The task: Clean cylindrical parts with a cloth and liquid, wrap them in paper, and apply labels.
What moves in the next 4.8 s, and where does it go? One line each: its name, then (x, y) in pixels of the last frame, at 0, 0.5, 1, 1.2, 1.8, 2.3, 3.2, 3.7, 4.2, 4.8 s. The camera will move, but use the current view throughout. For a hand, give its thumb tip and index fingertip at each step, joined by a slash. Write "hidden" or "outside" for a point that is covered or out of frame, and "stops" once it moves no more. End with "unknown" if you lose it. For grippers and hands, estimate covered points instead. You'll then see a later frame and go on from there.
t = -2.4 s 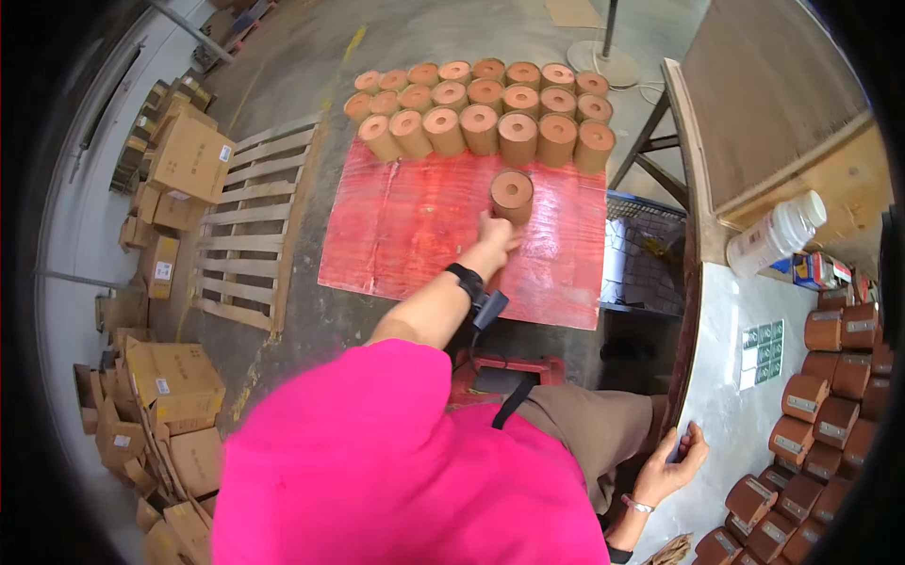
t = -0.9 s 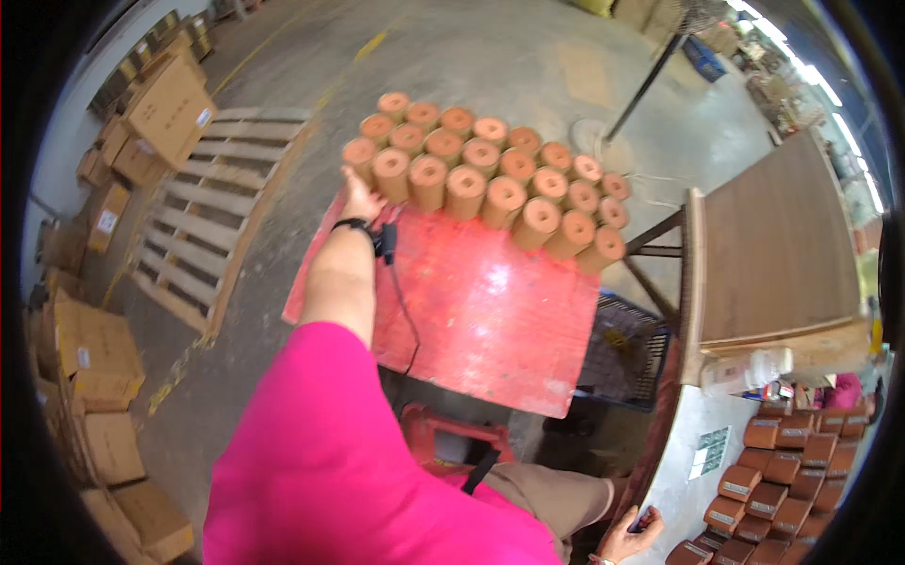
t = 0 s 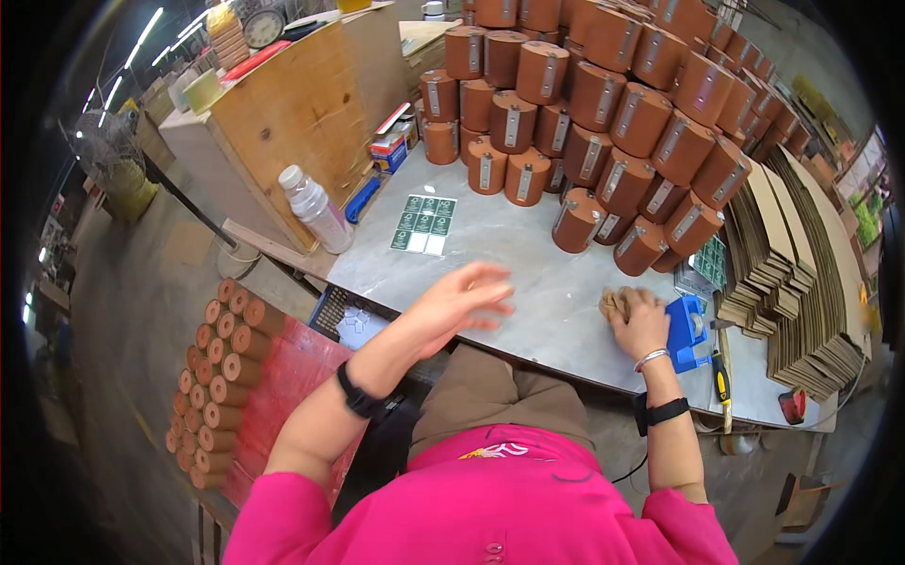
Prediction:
brown cylinder with metal strips: (577, 222) (575, 219) (558, 303) (545, 299) (537, 312) (572, 308) stops
tan cleaning cloth: (617, 305) (602, 339) (618, 298) (554, 292) (557, 309) (626, 336) (645, 340) stops
left hand: (506, 285)/(509, 277) (592, 234)/(560, 194) (558, 337)/(551, 274) (557, 344)/(556, 299) (549, 344)/(554, 309) (568, 340)/(559, 286) (548, 344)/(551, 293) (549, 348)/(550, 304) (550, 343)/(551, 299) (549, 344)/(554, 298)
right hand: (619, 316)/(628, 294) (601, 356)/(607, 330) (622, 309)/(620, 292) (555, 309)/(552, 288) (538, 327)/(542, 302) (628, 340)/(628, 298) (578, 342)/(585, 287) (579, 348)/(586, 289) (578, 348)/(589, 287) (581, 337)/(579, 277)

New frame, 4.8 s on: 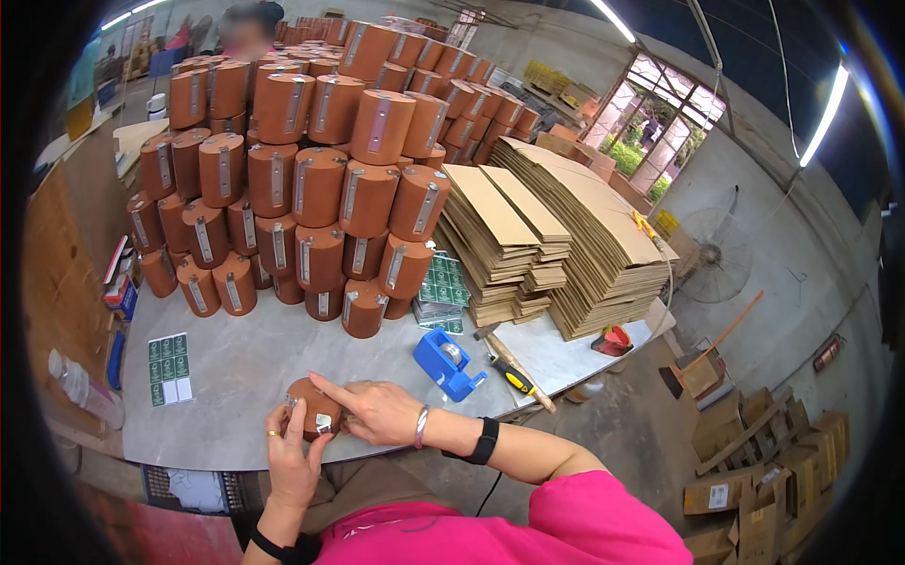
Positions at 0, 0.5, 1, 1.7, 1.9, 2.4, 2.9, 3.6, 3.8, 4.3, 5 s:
brown cylinder with metal strips: (314, 407) (313, 407) (310, 419) (321, 403) (322, 403) (289, 399) (261, 395) (280, 408) stops
tan cleaning cloth: (399, 404) (401, 406) (390, 426) (373, 442) (375, 422) (338, 376) (328, 447) (342, 369) (374, 371) stops
left hand: (326, 439)/(302, 401) (328, 438)/(305, 402) (319, 447)/(291, 410) (335, 433)/(282, 388) (335, 423)/(279, 369) (243, 380)/(286, 372) (220, 380)/(260, 364) (236, 394)/(280, 381) (232, 390)/(278, 376) (231, 400)/(246, 374) (240, 400)/(269, 380)
right hand: (350, 420)/(314, 370) (362, 444)/(333, 385) (355, 469)/(307, 431) (363, 453)/(325, 401) (376, 431)/(363, 390) (349, 393)/(339, 379) (351, 448)/(331, 447) (353, 343)/(355, 336) (373, 349)/(378, 327) (291, 453)/(293, 379) (302, 440)/(299, 379)

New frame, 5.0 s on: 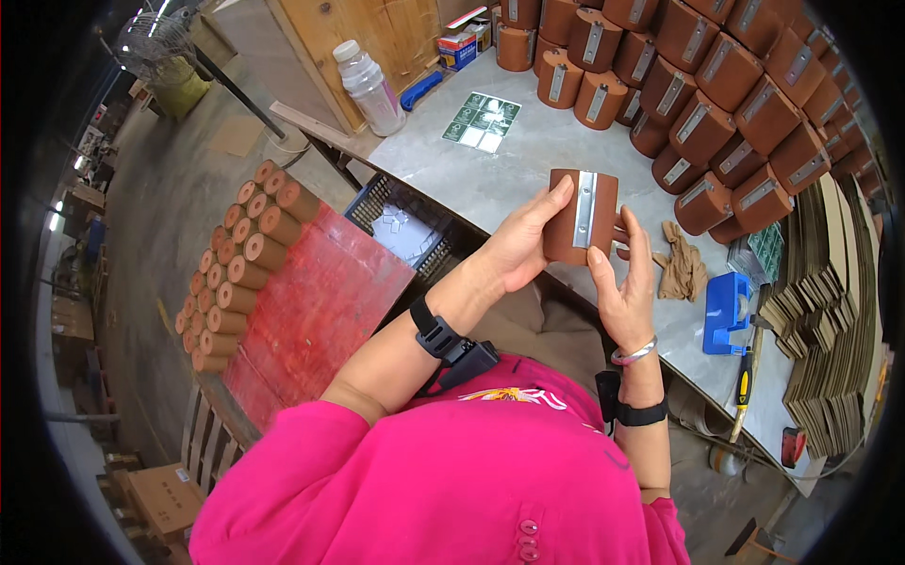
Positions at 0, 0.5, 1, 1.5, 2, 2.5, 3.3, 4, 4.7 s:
brown cylinder with metal strips: (581, 218) (618, 223) (608, 227) (609, 241) (608, 228) stops
sheet of green labels: (481, 121) (481, 121) (481, 121) (479, 115) (483, 120) (559, 241) (502, 229) (498, 259) (505, 242)
green sticker label: hidden hidden hidden hidden hidden hidden (534, 178) (544, 250) (551, 213)
left hand: (564, 179)/(596, 188) (561, 186)/(585, 193) (592, 259)/(595, 201) (485, 135)/(461, 126) (482, 127)/(473, 116) (542, 241)/(546, 224) (502, 224)/(517, 193) (518, 270)/(527, 243) (519, 253)/(525, 232)
right hand: (585, 257)/(624, 209) (586, 251)/(632, 215) (594, 264)/(624, 226) (606, 280)/(643, 237) (636, 280)/(677, 227) (591, 241)/(607, 173) (556, 249)/(553, 250) (544, 259)/(548, 240) (569, 236)/(570, 227)

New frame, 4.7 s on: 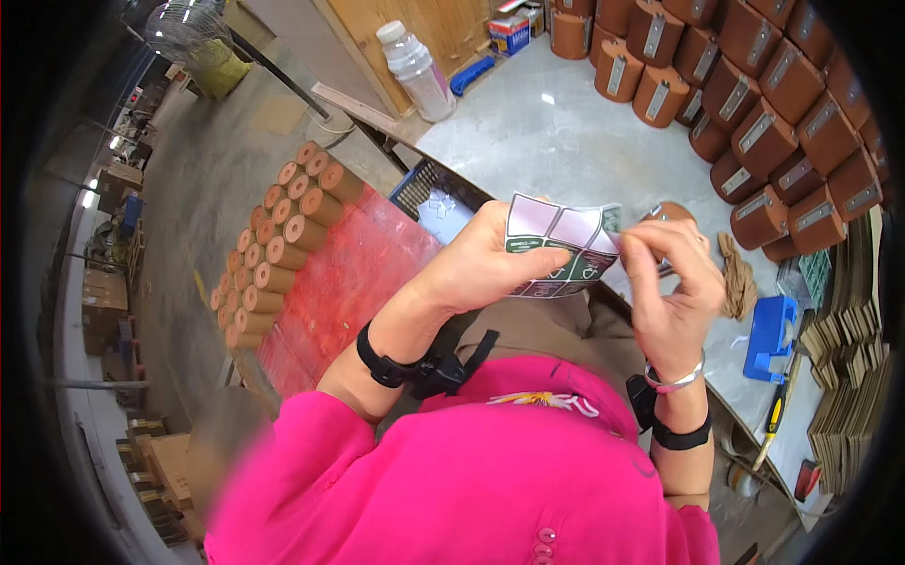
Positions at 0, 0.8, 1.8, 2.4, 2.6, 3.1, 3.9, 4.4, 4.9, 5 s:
brown cylinder with metal strips: (666, 226) (666, 226) (666, 226) (661, 267) (660, 270) (659, 272) (677, 296) (651, 290) (568, 261) (555, 260)
sheet of green labels: (561, 249) (526, 111) stops
green sticker label: (612, 222) (629, 246) (724, 283) (680, 287) (675, 284) (673, 281) (686, 299) (647, 283) (560, 253) (546, 253)
left hand: (576, 262)/(584, 240) (621, 230)/(621, 244) (639, 274)/(620, 190) (671, 245)/(668, 228) (668, 245)/(670, 234) (668, 244)/(669, 233) (683, 259)/(681, 243) (645, 287)/(665, 283) (552, 250)/(581, 241) (541, 253)/(568, 241)
right hand: (629, 249)/(632, 240) (641, 246)/(646, 239) (736, 288)/(730, 297) (694, 285)/(690, 296) (689, 281)/(685, 292) (686, 275)/(682, 288) (695, 276)/(711, 262) (814, 369)/(829, 365) unknown

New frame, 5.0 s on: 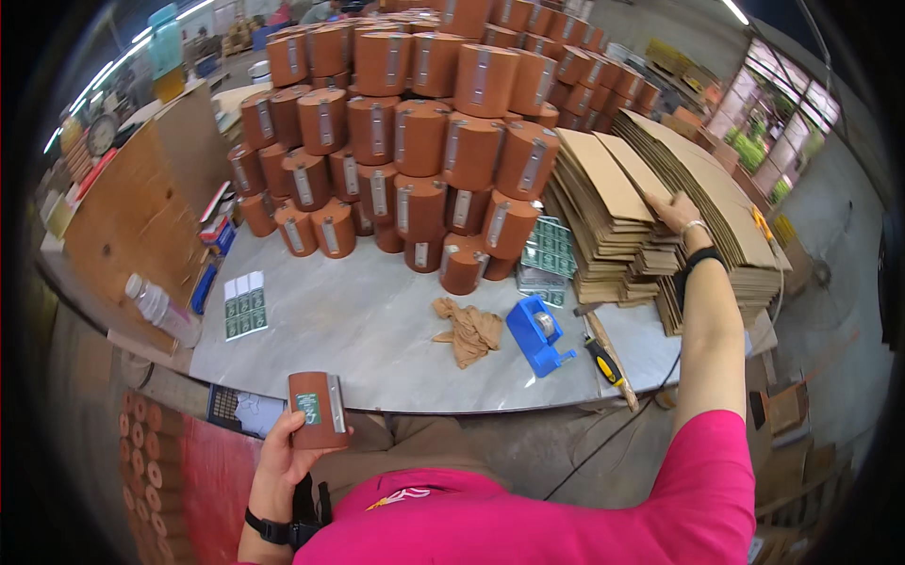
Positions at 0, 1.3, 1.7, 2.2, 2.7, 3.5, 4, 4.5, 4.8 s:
brown cylinder with metal strips: (318, 410) (384, 375) (311, 348) (378, 339) (379, 340) (374, 343) (371, 343) (375, 347) (376, 349)
green sticker label: (308, 408) (391, 361) (332, 361) hidden hidden hidden hidden hidden hidden
brown wrapping paper strip: (633, 168) (401, 344) (359, 369) (372, 374) (371, 373) (356, 364) (360, 351) stops
left hand: (300, 413)/(323, 388) (375, 371)/(402, 358) (325, 379)/(300, 322) (377, 371)/(362, 317) (376, 371)/(366, 317) (376, 343)/(376, 318) (357, 338)/(366, 322) (369, 340)/(369, 331) (366, 330)/(373, 328)
right hand: (651, 200)/(674, 204) (457, 380)/(459, 353) (444, 411)/(415, 389) (440, 419)/(415, 398) (441, 421)/(413, 399) (404, 359)/(399, 351) (390, 339)/(393, 326) (385, 324)/(397, 322) (394, 318)/(399, 313)

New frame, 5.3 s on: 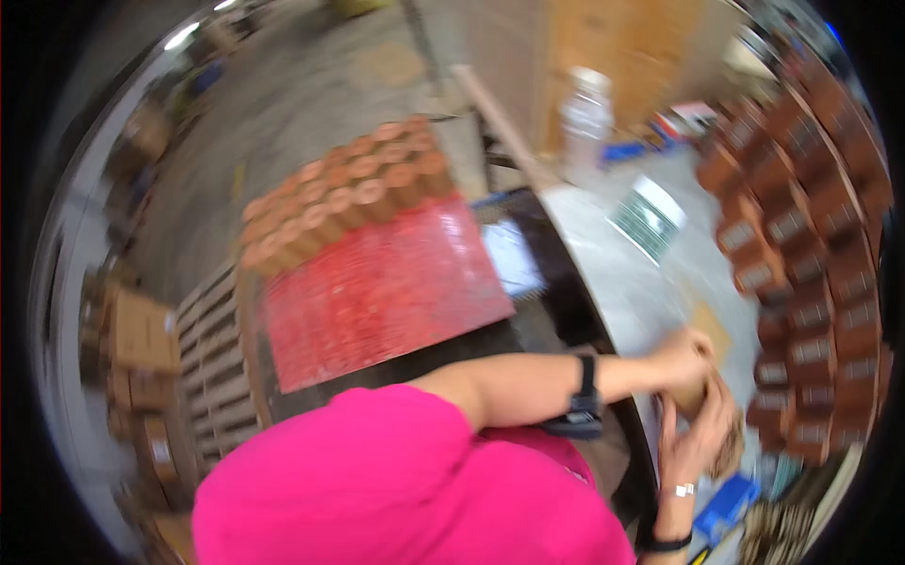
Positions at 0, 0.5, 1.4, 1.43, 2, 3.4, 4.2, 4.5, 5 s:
brown cylinder with metal strips: (692, 384) (719, 352) (714, 378) (715, 380) (718, 400) (704, 426) (691, 422) (701, 427) (758, 487)
brown wrapping paper strip: (694, 371) (720, 355) (714, 378) (715, 380) (706, 404) (703, 427) (680, 430) (689, 432) (758, 487)
left hand: (708, 362)/(706, 363) (697, 335)/(680, 318) (720, 396)/(712, 374) (719, 399)/(710, 375) (701, 427)/(732, 369) (706, 420)/(726, 355) (656, 452)/(709, 397) (665, 458)/(712, 410) (753, 503)/(762, 482)
right hand: (675, 400)/(713, 373) (706, 348)/(728, 330) (750, 365)/(725, 349) (751, 366)/(724, 349) (677, 405)/(739, 386) (688, 451)/(716, 423) (658, 441)/(710, 420) (671, 447)/(717, 434) (723, 510)/(708, 508)

